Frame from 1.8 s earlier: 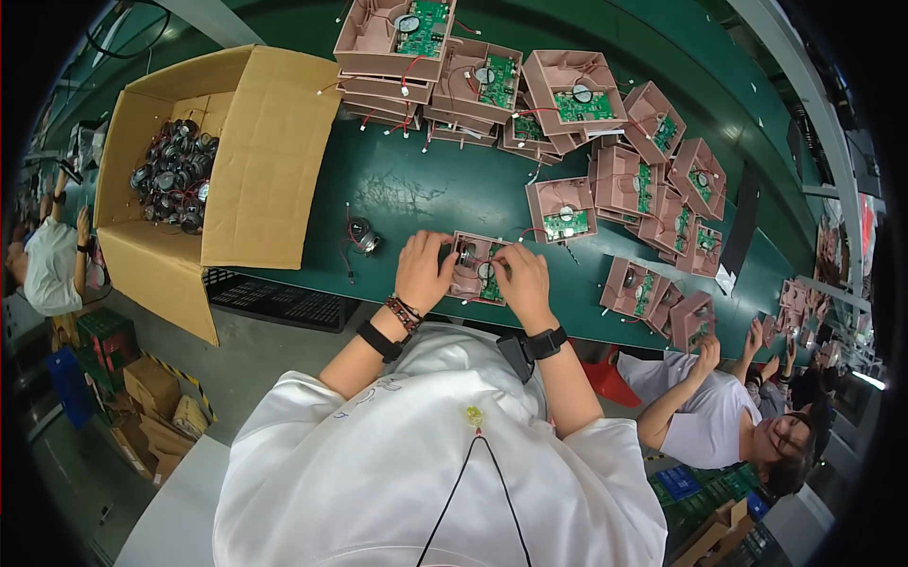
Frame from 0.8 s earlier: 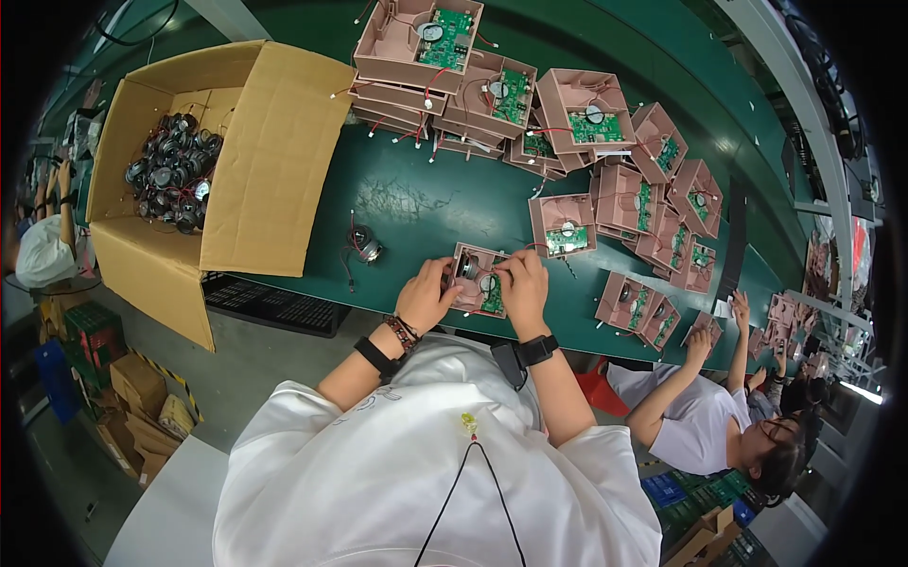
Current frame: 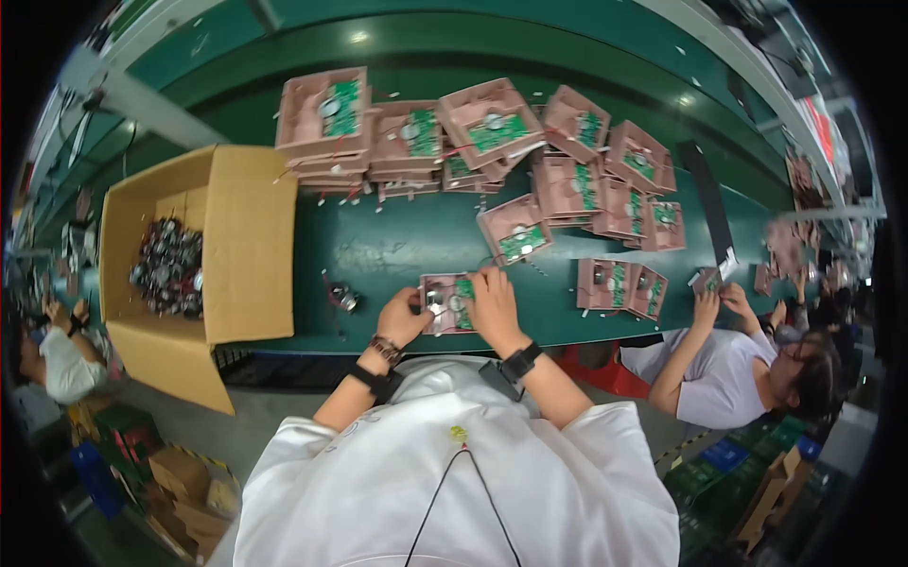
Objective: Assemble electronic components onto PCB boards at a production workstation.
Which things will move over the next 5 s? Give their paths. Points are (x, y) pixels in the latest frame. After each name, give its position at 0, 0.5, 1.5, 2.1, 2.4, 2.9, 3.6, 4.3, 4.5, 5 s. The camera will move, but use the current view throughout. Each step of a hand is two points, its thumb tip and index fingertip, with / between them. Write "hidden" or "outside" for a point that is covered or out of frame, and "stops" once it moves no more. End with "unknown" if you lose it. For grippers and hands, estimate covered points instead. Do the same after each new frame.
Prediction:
pink housing with green circuit board: (450, 303) (621, 281) stops
pink housing with green circuit board: (515, 231) (515, 231) (492, 245) (465, 283) stops
round black and silver speaker: (348, 301) (348, 301) (354, 295) (458, 304) (474, 305) (474, 300) (472, 304) (459, 284) stops
left hand: (432, 313)/(421, 294) (510, 318)/(511, 295) (353, 292)/(357, 282) (450, 287)/(453, 295) (449, 279)/(444, 278) (413, 277)/(405, 263) (465, 302)/(472, 289) (456, 305)/(436, 287) stops
right hand: (468, 297)/(472, 275) (625, 292)/(631, 281) (493, 289)/(493, 277) (457, 322)/(456, 286) (465, 323)/(464, 291) (481, 295)/(465, 284) (469, 309)/(463, 291) (463, 292)/(459, 266) (461, 297)/(458, 273) (460, 293)/(454, 272)

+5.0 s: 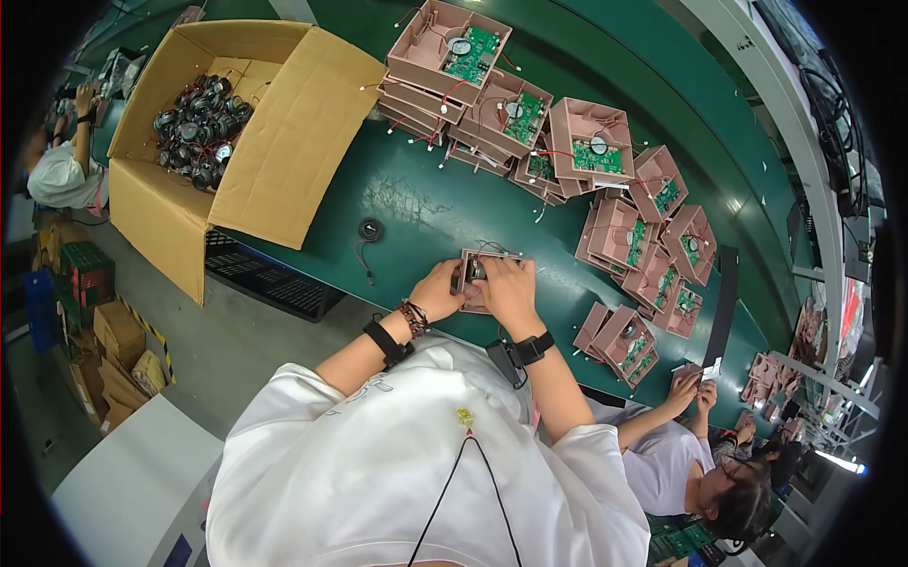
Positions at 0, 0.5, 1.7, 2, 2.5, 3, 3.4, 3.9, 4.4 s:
left hand: (469, 294)/(458, 261) (472, 288)/(458, 258) (506, 248)/(507, 243) (503, 262)/(502, 260) (499, 276)/(495, 271) (472, 269)/(457, 242) (470, 285)/(458, 253) stops
right hand: (478, 283)/(482, 261) (478, 281)/(482, 260) (515, 280)/(522, 271) (516, 271)/(521, 268) (512, 272)/(516, 271) (508, 269)/(512, 266) stops

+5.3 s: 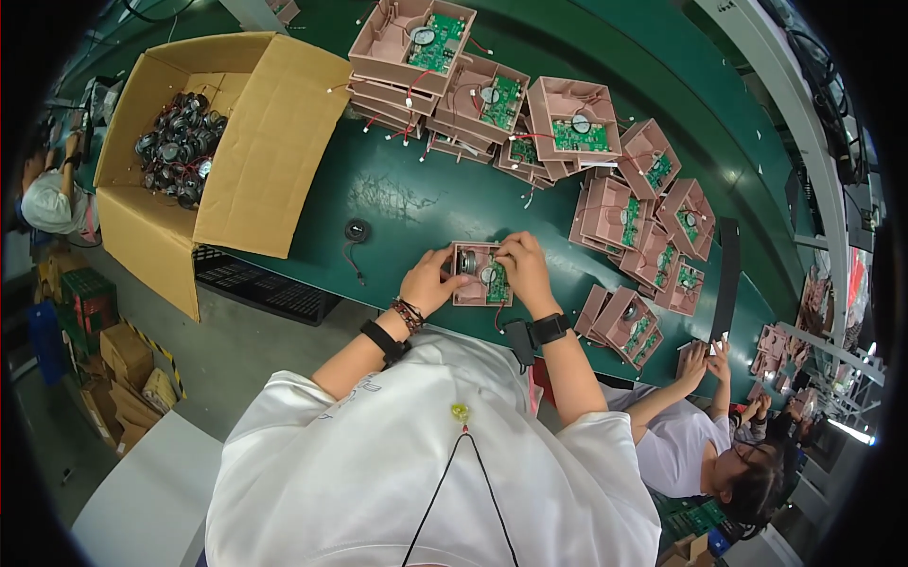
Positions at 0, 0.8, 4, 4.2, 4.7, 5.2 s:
pink housing with green circuit board: (481, 275) (481, 275) (571, 287) stops
round black and silver speaker: (467, 262) (468, 262) (567, 273) stops
round black and silver speaker: (357, 231) (357, 231) (387, 222) (388, 226) (388, 228) (382, 233)
left hand: (463, 281)/(450, 249) (465, 282)/(451, 249) (387, 234)/(391, 210) (387, 235)/(389, 210) (392, 244)/(387, 213) (391, 257)/(384, 222)

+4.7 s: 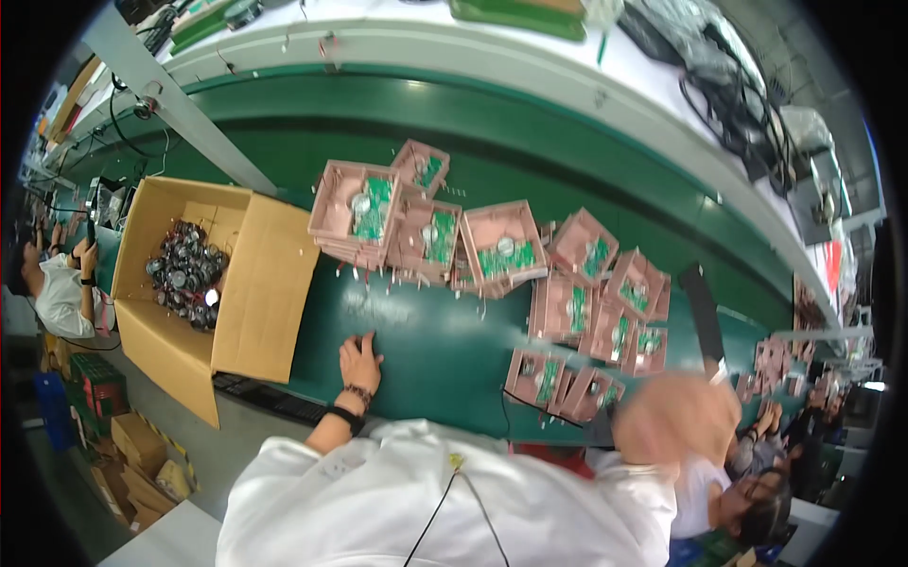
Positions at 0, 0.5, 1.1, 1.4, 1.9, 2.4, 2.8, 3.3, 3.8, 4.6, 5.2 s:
pink housing with green circuit board: (420, 167) (420, 167) (545, 136) (557, 305) (436, 368) (437, 364) (440, 365) (436, 363) stops
round black and silver speaker: (367, 350) (363, 355) (367, 355) (361, 359) (388, 386) (420, 413) (458, 384) (435, 361) (433, 355) stops
left hand: (374, 362)/(366, 336) (375, 373)/(364, 344) (378, 367)/(368, 343) (376, 355)/(368, 350) (374, 364)/(400, 378) (414, 387)/(433, 412) (436, 354)/(430, 342) (416, 370)/(409, 360) (415, 373)/(411, 360) (425, 353)/(419, 333) (425, 353)/(417, 338)
right hand: (619, 388)/(627, 381) (472, 167)/(465, 159) (565, 160)/(563, 152) (590, 343)/(586, 334) (465, 383)/(460, 373) (423, 431)/(423, 398) (450, 395)/(466, 375) (431, 371)/(443, 348) (432, 364)/(442, 342) (432, 368)/(440, 348) (431, 367)/(437, 348)

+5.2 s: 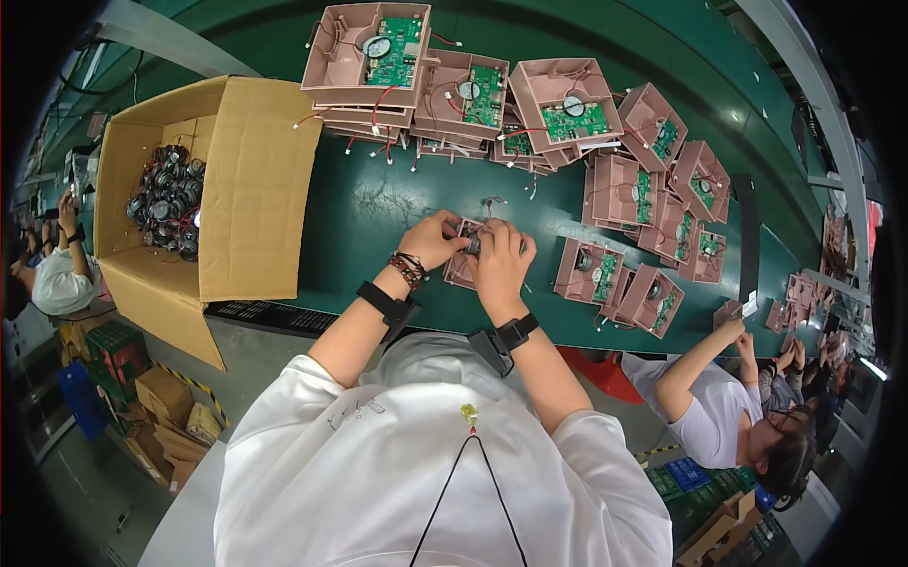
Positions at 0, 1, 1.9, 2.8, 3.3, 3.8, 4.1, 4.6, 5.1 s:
left hand: (466, 241)/(454, 223) (512, 219)/(506, 216) (456, 239)/(448, 226) (458, 260)/(449, 246) (458, 263)/(450, 246) (459, 261)/(450, 246) (460, 265)/(452, 246) (503, 238)/(501, 228) (495, 242)/(493, 239)
right hand: (473, 258)/(481, 234) (515, 234)/(525, 224) (505, 248)/(511, 246) (502, 240)/(509, 237) (506, 238)/(505, 237) (504, 242)/(509, 237) stops

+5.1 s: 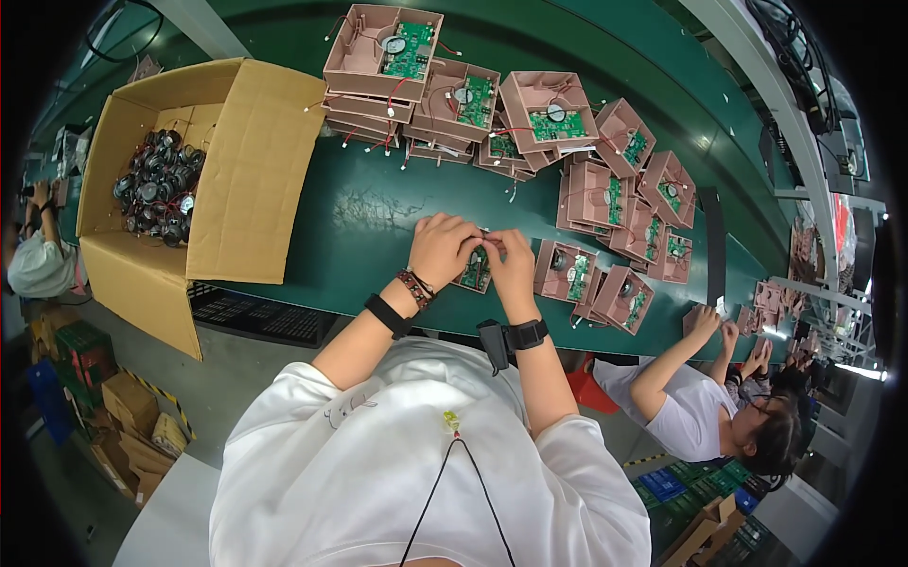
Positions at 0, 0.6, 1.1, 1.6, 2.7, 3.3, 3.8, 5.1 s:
pink housing with green circuit board: (470, 265) (470, 265) (463, 254) (463, 255) (498, 266) (589, 276) (581, 276) (581, 276)
round black and silver speaker: hidden (455, 239) (454, 240) (456, 239) (483, 247) (574, 258) hidden hidden
left hand: (475, 240)/(473, 238) (452, 221)/(445, 208) (441, 257)/(432, 240) (440, 260)/(431, 243) (467, 261)/(462, 239) (557, 276)/(552, 249) (236, 234)/(237, 208) (224, 12)/(230, 8)
right hand: (487, 243)/(493, 237) (488, 245)/(486, 243) (482, 243)/(488, 239) (483, 244)/(489, 241) (513, 271)/(527, 248) (621, 280)/(625, 270) (366, 260)/(358, 250) (356, 265)/(365, 255)

